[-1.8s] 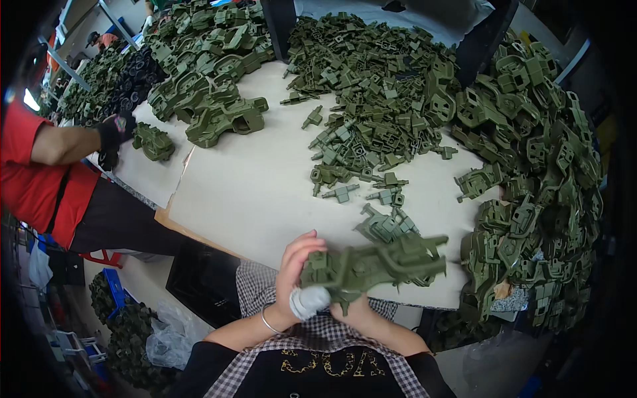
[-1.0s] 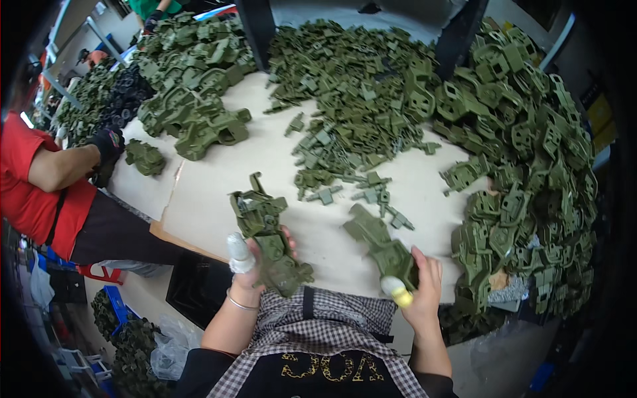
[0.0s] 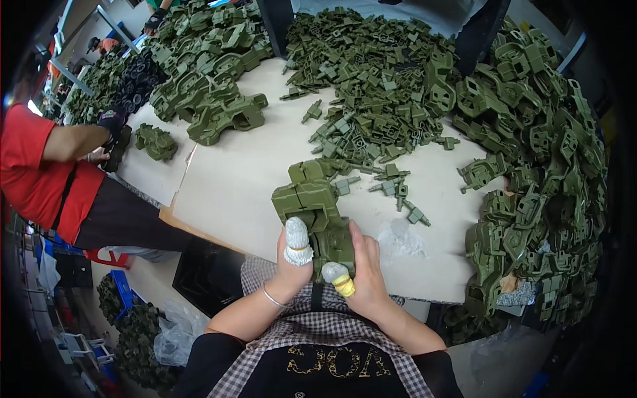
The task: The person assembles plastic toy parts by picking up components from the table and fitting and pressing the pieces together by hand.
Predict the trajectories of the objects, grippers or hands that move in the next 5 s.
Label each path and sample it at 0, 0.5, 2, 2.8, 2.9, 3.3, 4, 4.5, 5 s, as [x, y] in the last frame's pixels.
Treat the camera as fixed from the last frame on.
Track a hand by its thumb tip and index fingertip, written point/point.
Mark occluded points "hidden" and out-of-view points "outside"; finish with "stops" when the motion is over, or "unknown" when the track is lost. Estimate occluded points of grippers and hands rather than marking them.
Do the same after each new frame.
green toy vehicle body half: [304, 214] [306, 210] [292, 224] [339, 243] [338, 244] [341, 245] [341, 242] [325, 237] [328, 235]
green toy vehicle body half: [323, 211] [325, 207] [302, 216] [347, 230] [345, 231] [346, 230] [347, 228] [327, 221] [329, 220]
left hand: [297, 225]/[316, 205] [300, 218]/[315, 202] [296, 224]/[306, 203] [335, 242]/[346, 216] [336, 244]/[347, 219] [335, 243]/[342, 220] [339, 240]/[343, 218] [290, 236]/[295, 207] [305, 241]/[306, 214]
right hand: [332, 271]/[356, 222] [330, 265]/[354, 217] [330, 263]/[359, 211] [350, 257]/[358, 214] [352, 257]/[361, 214] [352, 256]/[354, 215] [353, 252]/[357, 213] [340, 252]/[352, 215] [334, 227]/[328, 203]

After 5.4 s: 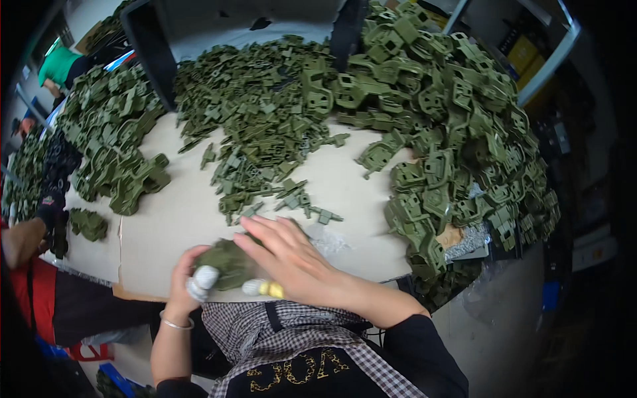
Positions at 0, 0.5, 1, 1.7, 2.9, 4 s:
green toy vehicle body half: [231, 269] [116, 170] stops
green toy vehicle body half: [233, 255] [116, 163] stops
green toy vehicle body half: [414, 235] [411, 225] [276, 274] [225, 302] [259, 298] [278, 271]
green toy vehicle body half: hidden hidden [422, 196] [395, 210] [337, 156] [337, 156]
small green toy gun piece: [325, 215] [325, 215] [325, 215] [325, 215] [281, 267] hidden
left hand: [210, 269]/[203, 246] [146, 210]/[140, 188] [268, 280]/[259, 239] [189, 273]/[229, 260] [270, 293]/[258, 250] [258, 305]/[264, 276]
right hand: [262, 269]/[248, 234] [415, 264]/[434, 246] [305, 286]/[305, 241] [411, 165]/[406, 141] [302, 282]/[279, 271] [294, 266]/[294, 251]

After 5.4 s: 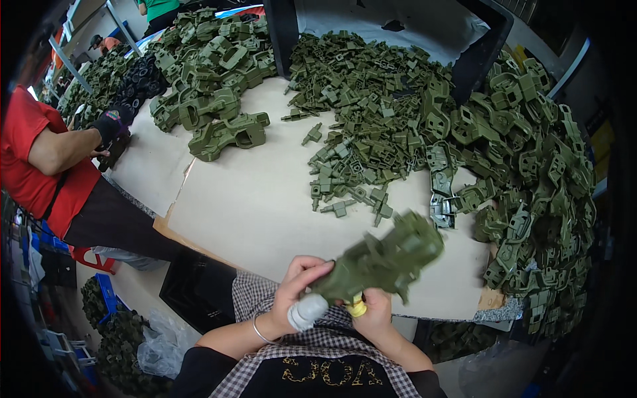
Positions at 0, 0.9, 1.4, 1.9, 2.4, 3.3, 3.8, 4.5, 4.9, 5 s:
green toy vehicle body half: [376, 264] [331, 249] [293, 254] [297, 258] [278, 252] [288, 246] [294, 252] [306, 254] [327, 265] [326, 263]
green toy vehicle body half: [442, 184] [442, 184] [442, 184] [441, 184] [443, 189] [428, 220] [419, 232] [328, 254] [355, 263] [355, 261]
left hand: [331, 304]/[326, 260] [310, 252]/[333, 245] [266, 247]/[296, 229] [267, 242]/[306, 236] [251, 241]/[283, 230] [263, 234]/[291, 224] [258, 233]/[297, 222] [299, 242]/[319, 225] [336, 263]/[340, 235] [337, 266]/[337, 236]
right hand: [349, 290]/[353, 276] [346, 289]/[347, 273] [454, 233]/[464, 221] [445, 213]/[456, 195] [423, 217]/[439, 196] [443, 241]/[446, 226] [412, 271]/[435, 240] [330, 299]/[351, 252] [343, 267]/[372, 221] [344, 265]/[370, 222]

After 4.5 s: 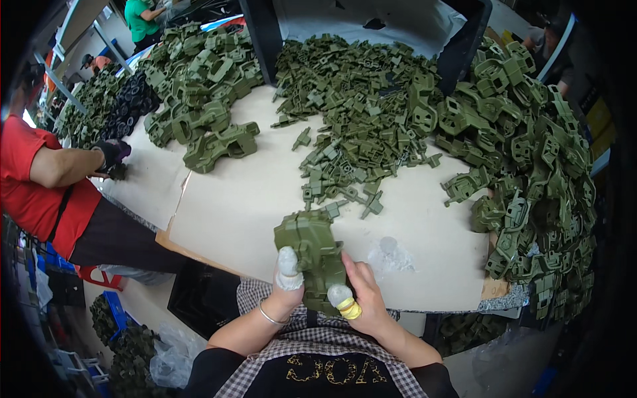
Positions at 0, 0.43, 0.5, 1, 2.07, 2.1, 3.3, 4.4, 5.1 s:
green toy vehicle body half: [302, 257] [321, 266] [321, 264] [312, 253] [317, 264] [318, 264] [346, 258] [356, 246] [322, 225]
green toy vehicle body half: [321, 255] [347, 261] [347, 259] [332, 249] [340, 257] [341, 258] [351, 244] [358, 229] [326, 213]
left hand: [293, 246]/[312, 227] [330, 263]/[333, 235] [331, 266]/[330, 237] [312, 253]/[326, 237] [323, 256]/[332, 239] [322, 254]/[332, 237] [335, 256]/[342, 231] [308, 248]/[312, 218] [285, 239]/[281, 204]
right hand: [329, 299]/[345, 251] [338, 266]/[361, 220] [338, 265]/[360, 221] [326, 264]/[343, 220] [333, 267]/[353, 222] [334, 265]/[355, 221] [360, 265]/[360, 228] [329, 244]/[326, 217] [363, 260]/[381, 215]

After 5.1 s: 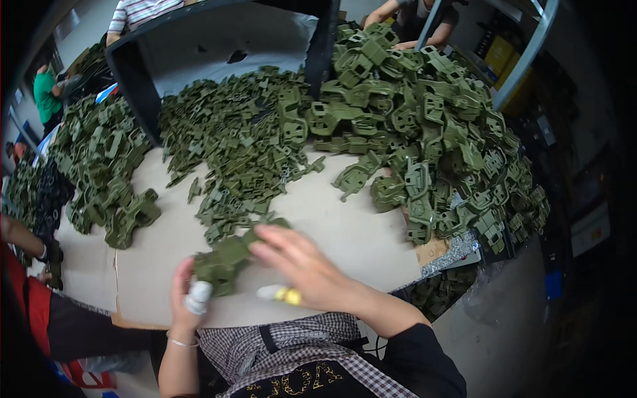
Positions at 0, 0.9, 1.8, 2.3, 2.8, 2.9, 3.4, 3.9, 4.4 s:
green toy vehicle body half: [231, 262] [93, 237] stops
green toy vehicle body half: [231, 250] [92, 230] stops
green toy vehicle body half: [419, 202] [255, 256] [211, 304] [231, 264] [244, 307] [244, 309] [293, 332] [311, 346] [253, 305]
green toy vehicle body half: [389, 192] [389, 192] [358, 221] stops
small green toy gun piece: hidden hidden [238, 246] [251, 225] [252, 276] [253, 285] hidden hidden hidden
left hand: [207, 285]/[193, 256] [231, 267]/[239, 246] [195, 297]/[197, 279] [208, 229]/[218, 222] [211, 280]/[235, 266] [229, 292]/[241, 272] [286, 355]/[274, 312] [293, 363]/[289, 343] [235, 333]/[246, 315]
right hand: [274, 281]/[267, 237] [281, 311]/[281, 288] [324, 227]/[330, 194] [259, 252]/[252, 231] [280, 286]/[272, 273] [276, 299]/[269, 287] [302, 331]/[289, 324] [302, 335]/[292, 326] [289, 277]/[289, 260]

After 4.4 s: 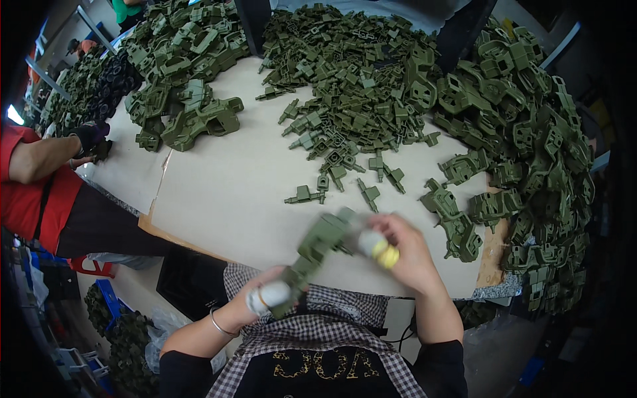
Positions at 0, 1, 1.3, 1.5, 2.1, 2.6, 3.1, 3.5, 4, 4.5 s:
green toy vehicle body half: [311, 257] [356, 284] [369, 279] [356, 266] [266, 237] [291, 231] [288, 240] [287, 222] [288, 217] [284, 213]
green toy vehicle body half: [451, 221] [451, 221] [451, 221] [451, 221] [451, 214] [395, 231] [306, 235] [308, 218] [311, 213] [306, 208]
small green toy gun piece: [369, 195] [356, 290] [350, 318] [346, 307] hidden hidden hidden hidden hidden hidden
left hand: [282, 284]/[300, 266] [329, 321]/[313, 266] [337, 316]/[319, 268] [337, 303]/[315, 260] [224, 243]/[275, 223] [261, 231]/[299, 212] [273, 244]/[298, 214] [290, 229]/[301, 206] [302, 227]/[301, 205] [290, 216]/[299, 198]
right hand: [365, 243]/[372, 225] [317, 299]/[315, 285] [309, 299]/[308, 282] [304, 292]/[305, 274] [446, 249]/[471, 231] [384, 283]/[415, 242] [315, 293]/[347, 242] [318, 274]/[343, 226] [317, 269]/[342, 220] [318, 270]/[339, 218]

